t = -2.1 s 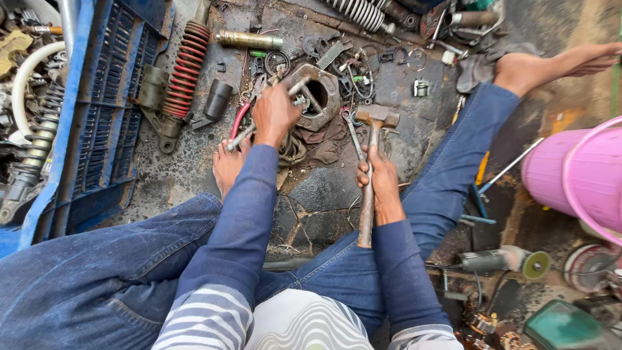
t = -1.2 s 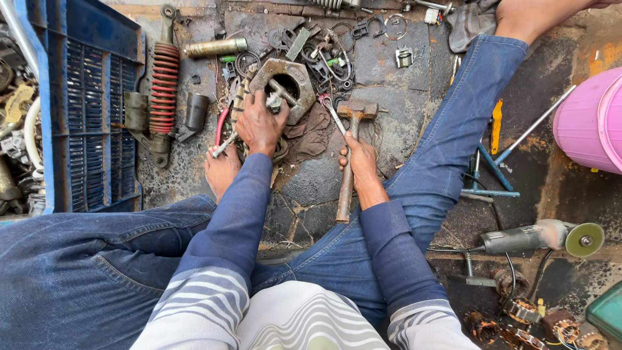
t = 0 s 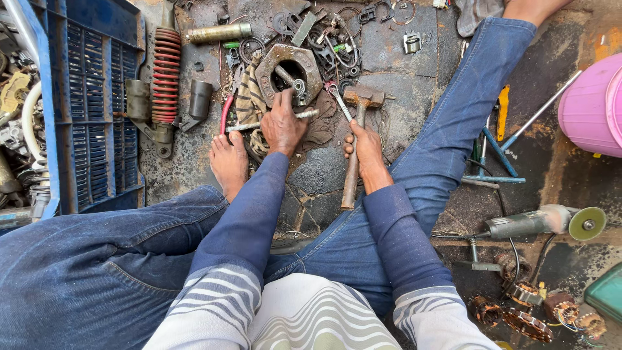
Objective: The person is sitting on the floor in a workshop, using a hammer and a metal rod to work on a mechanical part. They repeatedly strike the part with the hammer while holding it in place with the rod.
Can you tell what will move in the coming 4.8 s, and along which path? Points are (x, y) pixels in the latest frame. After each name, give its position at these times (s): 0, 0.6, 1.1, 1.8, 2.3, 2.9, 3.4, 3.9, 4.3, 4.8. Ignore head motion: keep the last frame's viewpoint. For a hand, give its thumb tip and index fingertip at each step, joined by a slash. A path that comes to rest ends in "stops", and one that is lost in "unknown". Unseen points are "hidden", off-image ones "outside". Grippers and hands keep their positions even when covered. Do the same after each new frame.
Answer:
steel punch rod: (272, 121) (262, 99) (268, 114) (271, 116) (266, 70) (296, 38) (307, 43) stops
left hand: (305, 114)/(291, 92) (287, 81)/(275, 70) (290, 106)/(290, 94) (297, 110)/(289, 94) (287, 50)/(273, 65) (331, 24)/(299, 43) (340, 35)/(307, 50) stops

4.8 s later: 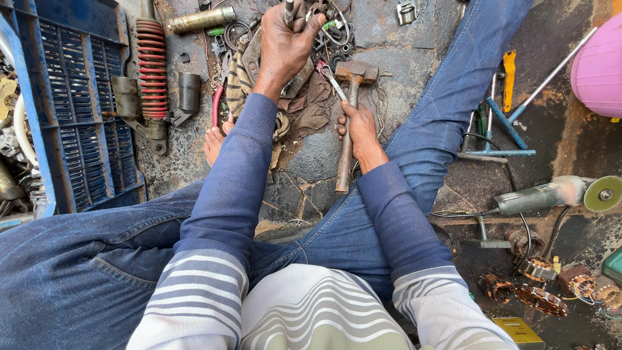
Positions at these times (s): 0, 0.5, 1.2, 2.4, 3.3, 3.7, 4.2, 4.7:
rusty metal-handled hammer: (351, 112) (357, 116) (362, 86) (406, 39) (402, 102) (414, 113) (402, 114) (372, 88)
steel punch rod: (289, 27) (299, 49) (304, 50) (295, 50) (277, 24) (266, 28) (288, 41) (306, 58)
left hand: (322, 16)/(289, 33) (328, 31)/(305, 52) (318, 30)/(319, 46) (313, 38)/(309, 42) (302, 18)/(282, 40) (294, 18)/(271, 39) (309, 28)/(290, 51) (319, 43)/(312, 61)
right hand: (345, 102)/(345, 108) (346, 107)/(345, 105) (353, 103)/(360, 60) (361, 104)/(370, 95) (405, 120)/(386, 132) (415, 130)/(396, 141) (403, 127)/(388, 139) (366, 109)/(369, 119)

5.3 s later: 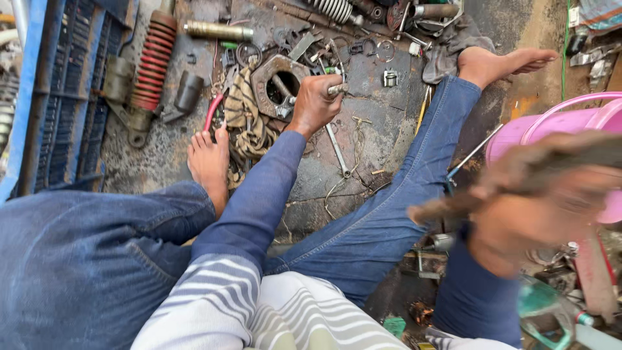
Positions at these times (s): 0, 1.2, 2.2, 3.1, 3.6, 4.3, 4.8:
rusty metal-handled hammer: (525, 173) (380, 138) (358, 149) (356, 149) (354, 148) stops
steel punch rod: (324, 94) (300, 21) (255, 119) (259, 108) (260, 101) (263, 89) (260, 84)
left hand: (339, 88)/(337, 96) (317, 25)/(303, 28) (275, 111)/(269, 96) (281, 109)/(281, 95) (277, 103)/(288, 91) (284, 97)/(278, 92) (277, 100)/(276, 96)
right hand: (450, 154)/(440, 143) (383, 126)/(372, 138) (361, 131)/(349, 143) (358, 131)/(349, 143) (356, 132)/(347, 143) stops

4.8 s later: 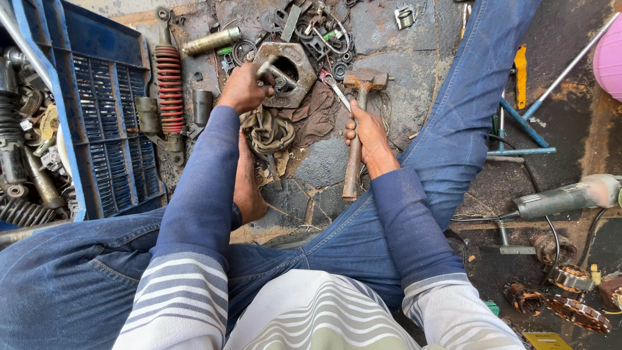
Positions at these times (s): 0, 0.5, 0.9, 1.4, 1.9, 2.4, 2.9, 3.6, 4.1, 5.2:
steel punch rod: (251, 81) (245, 90) (250, 89) (250, 86) (252, 86) (250, 87) (252, 88) (248, 90) (251, 92) (258, 32)
left hand: (271, 91)/(270, 87) (270, 92)/(273, 83) (271, 91)/(279, 81) (269, 89)/(278, 83) (271, 91)/(281, 77) (273, 90)/(285, 77) (277, 98)/(284, 77) (280, 101)/(276, 83) (280, 99)/(282, 79) (286, 15)/(272, 41)

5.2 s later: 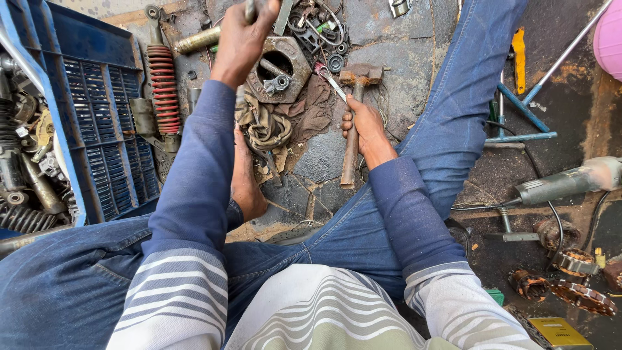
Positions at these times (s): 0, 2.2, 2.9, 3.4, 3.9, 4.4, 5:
steel punch rod: (247, 24) (278, 24) (286, 46) (245, 72) (247, 95) (246, 91) (245, 89)
left hand: (275, 5)/(262, 33) (298, 4)/(295, 23) (301, 28)/(286, 55) (283, 65)/(263, 62) (269, 94)/(262, 87) (273, 93)/(270, 76) (276, 95)/(270, 71)

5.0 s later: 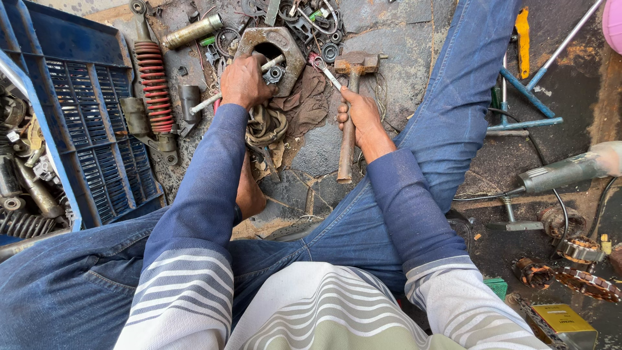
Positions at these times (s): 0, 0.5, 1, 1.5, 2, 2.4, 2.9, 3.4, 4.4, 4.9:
rusty metal-handled hammer: (352, 102) (352, 101) (352, 101) (351, 103) (349, 103) (349, 102) (344, 104) (322, 113) (352, 100) (329, 97)
steel punch rod: (238, 85) (237, 81) (230, 62) (245, 21) (252, 21) (257, 25) (265, 41) (293, 75) (300, 65) (290, 60)
left hand: (270, 88)/(262, 65) (269, 90)/(262, 67) (277, 49)/(246, 41) outside/(253, 27) outside/(270, 22) (273, 2)/(269, 31) (276, 23)/(271, 51) (316, 49)/(308, 69) (318, 53)/(311, 60) (311, 50)/(304, 49)
right hand: (344, 86)/(343, 98) (345, 87)/(343, 98) (345, 87)/(344, 98) (345, 89)/(343, 100) (344, 89)/(342, 100) (344, 89)/(343, 100) (340, 91)/(342, 100) (347, 133)/(358, 122) (363, 89)/(372, 91) (285, 94)/(290, 80)

